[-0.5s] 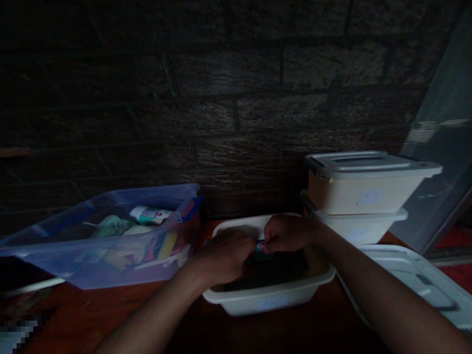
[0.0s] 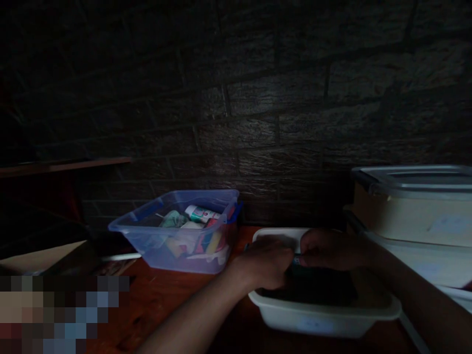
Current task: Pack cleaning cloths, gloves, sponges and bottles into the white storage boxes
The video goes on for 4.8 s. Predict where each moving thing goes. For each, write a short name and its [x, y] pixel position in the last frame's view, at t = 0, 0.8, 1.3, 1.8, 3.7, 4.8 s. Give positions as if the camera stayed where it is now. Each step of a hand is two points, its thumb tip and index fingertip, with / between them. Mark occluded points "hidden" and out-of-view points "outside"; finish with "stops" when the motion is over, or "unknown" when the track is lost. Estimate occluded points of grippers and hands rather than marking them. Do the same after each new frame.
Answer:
yellow and green sponge: [212, 243] [212, 243] [212, 243] [212, 243] [214, 180] [295, 213]
left hand: [295, 285]/[287, 273] [295, 254]/[298, 253] [295, 269]/[286, 264] [303, 269]/[293, 267] [221, 183]/[214, 182] [295, 215]/[293, 210]
right hand: [302, 263]/[305, 261] [298, 230]/[306, 240] [297, 232]/[310, 246] [297, 233]/[309, 246] [310, 208]/[318, 224] [303, 217]/[298, 207]

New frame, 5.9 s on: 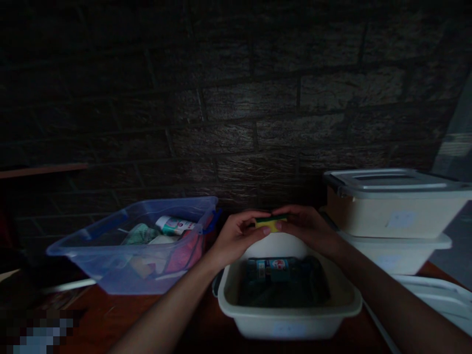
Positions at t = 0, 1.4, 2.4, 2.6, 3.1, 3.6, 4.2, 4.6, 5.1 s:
left hand: [271, 231]/[271, 217] [269, 231]/[270, 216] [265, 222]/[267, 212] [264, 221]/[266, 212] [272, 238]/[267, 210] [272, 234]/[269, 213] [271, 233]/[266, 212] [274, 244]/[273, 224] [271, 232]/[269, 212]
right hand: [277, 227]/[273, 216] [278, 231]/[270, 215] [277, 225]/[271, 209] [278, 223]/[272, 209] [280, 217]/[275, 206] [278, 220]/[272, 216] [277, 221]/[274, 215] [279, 240]/[272, 222] [272, 248]/[269, 245]

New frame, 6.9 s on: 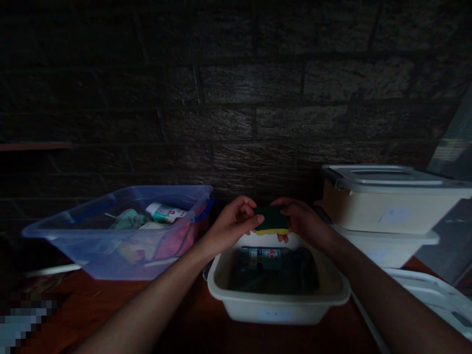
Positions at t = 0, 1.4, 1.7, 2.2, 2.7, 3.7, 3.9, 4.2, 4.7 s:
yellow and green sponge: [271, 220] hidden [267, 279] [264, 289] hidden hidden hidden hidden hidden
left hand: [265, 218]/[259, 211] [262, 226]/[253, 237] [266, 244]/[261, 248] [255, 286]/[254, 282] [258, 259]/[260, 265] [262, 257]/[268, 258] [263, 257]/[270, 256] [260, 255]/[269, 256] [260, 253]/[263, 257]

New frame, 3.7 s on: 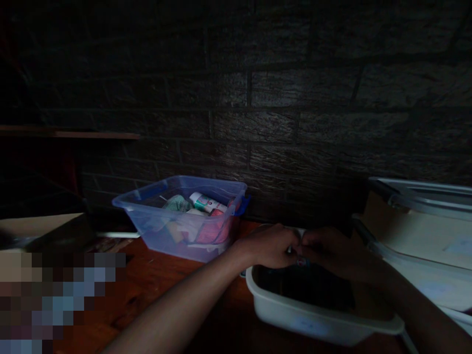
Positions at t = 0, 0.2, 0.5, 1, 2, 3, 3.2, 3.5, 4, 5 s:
left hand: [297, 259]/[302, 262] [298, 259]/[304, 260] [295, 257]/[303, 260] [296, 255]/[297, 260] [298, 259]/[301, 260] [298, 260]/[298, 261] [298, 260]/[300, 261] [299, 261]/[299, 260] [294, 258]/[300, 259] [270, 223]/[271, 216]
right hand: [300, 251]/[308, 262] [298, 247]/[307, 261] [300, 248]/[308, 261] [300, 246]/[308, 258] [299, 249]/[309, 262] [302, 253]/[307, 263] [301, 253]/[308, 264] [301, 253]/[307, 264] [300, 251]/[306, 261] [359, 224]/[350, 230]

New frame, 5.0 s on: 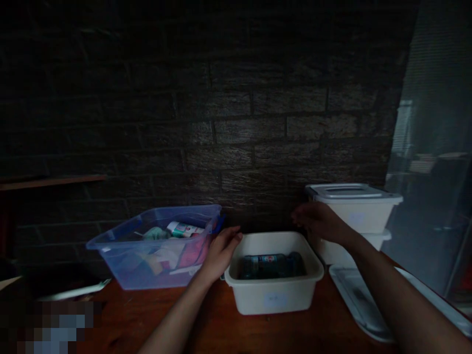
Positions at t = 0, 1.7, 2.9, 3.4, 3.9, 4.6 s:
grey storage box lid: [380, 300] [330, 309] [271, 256] stops
left hand: [240, 233]/[243, 228] [305, 288]/[297, 251] [243, 246]/[246, 245] [243, 245]/[240, 238] unknown
right hand: [294, 219]/[293, 224] [349, 257]/[317, 234] [312, 241]/[314, 252] [315, 244]/[312, 240] [310, 243]/[305, 254] [311, 254]/[314, 269]

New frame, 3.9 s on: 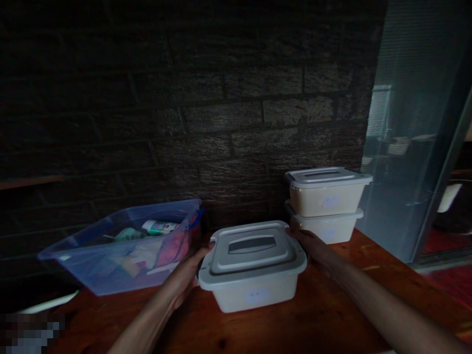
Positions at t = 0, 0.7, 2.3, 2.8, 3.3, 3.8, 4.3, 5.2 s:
right hand: [287, 230]/[284, 241] [287, 241]/[291, 254] [286, 238]/[289, 245] unknown

